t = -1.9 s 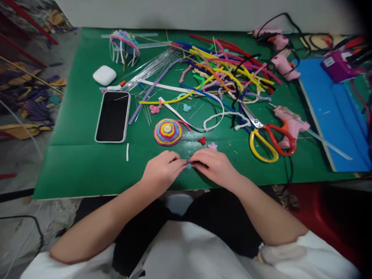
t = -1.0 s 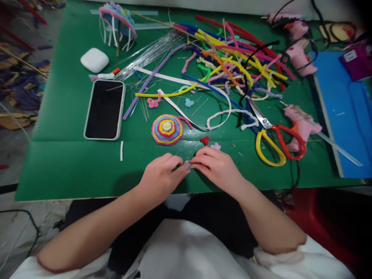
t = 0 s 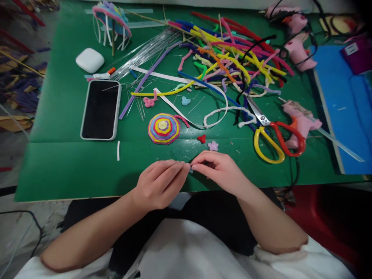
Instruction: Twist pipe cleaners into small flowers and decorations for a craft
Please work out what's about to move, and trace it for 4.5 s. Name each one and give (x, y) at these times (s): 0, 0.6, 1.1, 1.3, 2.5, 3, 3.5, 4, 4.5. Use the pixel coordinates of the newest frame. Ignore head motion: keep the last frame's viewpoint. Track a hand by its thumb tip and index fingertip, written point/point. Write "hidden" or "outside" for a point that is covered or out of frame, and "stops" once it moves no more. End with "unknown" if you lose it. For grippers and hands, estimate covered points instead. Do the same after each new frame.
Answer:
light blue pipe cleaner flower: (191, 168) (190, 165) (189, 165) (190, 167) (182, 169) stops
left hand: (181, 176)/(192, 171) (186, 169)/(188, 165) (186, 169)/(187, 167) (184, 170)/(187, 169) (184, 171)/(180, 166) (174, 170)/(177, 165) (178, 170)/(180, 166) (179, 171)/(180, 167) (177, 171)/(177, 166)
right hand: (192, 166)/(190, 169) (189, 168)/(189, 169) (191, 168)/(188, 169) (192, 167)/(188, 169) (187, 173)/(185, 172) (189, 171)/(184, 168) (188, 170)/(184, 169) stops

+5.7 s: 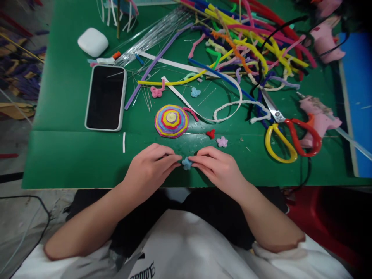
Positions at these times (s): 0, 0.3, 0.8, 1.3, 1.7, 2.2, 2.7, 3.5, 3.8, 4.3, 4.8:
left hand: (179, 164)/(182, 159) (181, 164)/(185, 160) (182, 171)/(187, 169) (183, 172)/(189, 168) (186, 180)/(189, 173) (184, 181)/(194, 168) (185, 180)/(194, 169) (181, 179)/(189, 170) (183, 174)/(185, 169) (184, 170)/(187, 166) (185, 169)/(188, 167)
right hand: (195, 164)/(188, 160) (195, 164)/(189, 160) (193, 169)/(189, 161) (195, 166)/(190, 166) (195, 167)/(191, 168) (204, 168)/(193, 166) (205, 167)/(193, 166) (206, 166)/(192, 163) (202, 172)/(190, 168) (197, 173)/(191, 169) (194, 167)/(192, 166)

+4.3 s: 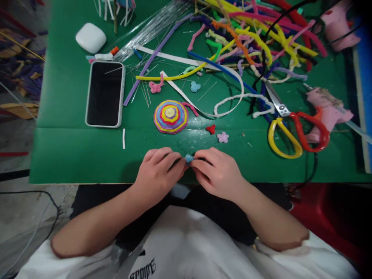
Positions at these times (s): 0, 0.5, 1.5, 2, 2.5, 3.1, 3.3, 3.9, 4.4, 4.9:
light blue pipe cleaner flower: (189, 158) (187, 156) (188, 158) (186, 157) (187, 158) (187, 159) (189, 160) (189, 160) (187, 163) (185, 181)
left hand: (184, 166)/(186, 162) (184, 165)/(188, 162) (185, 166)/(188, 163) (184, 166)/(186, 165) (186, 166)/(185, 165) (186, 167)/(187, 164) (186, 167)/(189, 163) (182, 166)/(188, 161) (170, 151)/(175, 146) (165, 154)/(172, 148)
right hand: (196, 169)/(191, 165) (193, 163)/(191, 162) (197, 165)/(194, 164) (193, 163)/(195, 166) (194, 163)/(195, 165) (192, 164)/(194, 166) (195, 173)/(192, 168) (200, 175)/(189, 166) (201, 179)/(193, 165) (193, 189)/(182, 183)

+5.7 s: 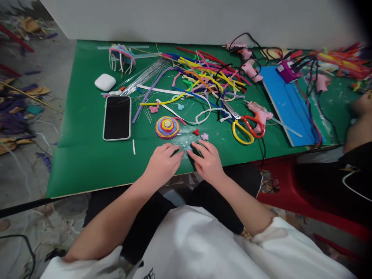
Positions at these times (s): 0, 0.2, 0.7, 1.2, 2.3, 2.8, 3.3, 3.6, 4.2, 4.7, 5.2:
light blue pipe cleaner flower: (187, 151) (187, 150) (187, 154) (187, 158) (187, 156) (187, 153) (188, 155) (188, 157) (187, 157) stops
left hand: (180, 159)/(185, 154) (184, 161)/(189, 156) (176, 151)/(179, 146) (183, 159)/(184, 158) (187, 161)/(182, 157) (186, 159)/(183, 152) (186, 161)/(185, 155) (187, 162)/(186, 155) (187, 161)/(187, 153) (186, 158)/(182, 157) (186, 158)/(185, 152)
right hand: (197, 158)/(186, 152) (196, 157)/(187, 152) (189, 157)/(186, 154) (190, 158)/(187, 154) (192, 158)/(191, 150) (191, 156)/(193, 148) (190, 155)/(192, 148) (190, 155)/(191, 151) (188, 159)/(187, 155) (188, 158)/(187, 158) (187, 155)/(186, 155)

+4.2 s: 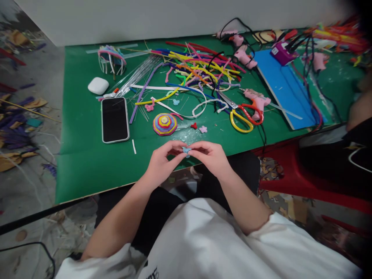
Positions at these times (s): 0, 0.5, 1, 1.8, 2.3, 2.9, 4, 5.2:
left hand: (187, 155)/(187, 146) (186, 152)/(182, 151) (186, 151)/(184, 146) (179, 147)/(181, 143) (186, 157)/(189, 152) (187, 159)/(190, 152) (188, 151)/(188, 149) (175, 147)/(179, 141)
right hand: (188, 153)/(186, 149) (188, 151)/(187, 152) (187, 149)/(186, 149) (192, 147)/(192, 149) (191, 148)/(187, 147) (198, 149)/(189, 145) (197, 153)/(188, 152) (191, 162)/(184, 149)

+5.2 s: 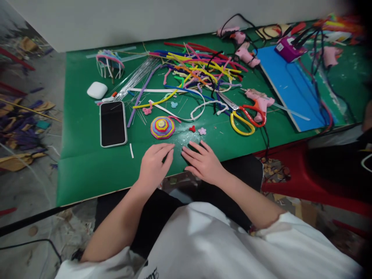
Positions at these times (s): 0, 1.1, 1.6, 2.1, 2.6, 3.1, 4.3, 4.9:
left hand: (171, 151)/(175, 146) (192, 130)/(189, 130) (191, 134)/(188, 126) (190, 132)/(182, 122) (190, 133)/(183, 124) (190, 134)/(180, 122) (194, 139)/(191, 124) (184, 131)/(182, 126)
right hand: (188, 166)/(181, 154) (191, 128)/(186, 124) (192, 132)/(192, 136) (191, 131)/(191, 134) (190, 135)/(190, 137) (191, 133)/(191, 137) (191, 136)/(190, 136) (194, 137)/(193, 136)

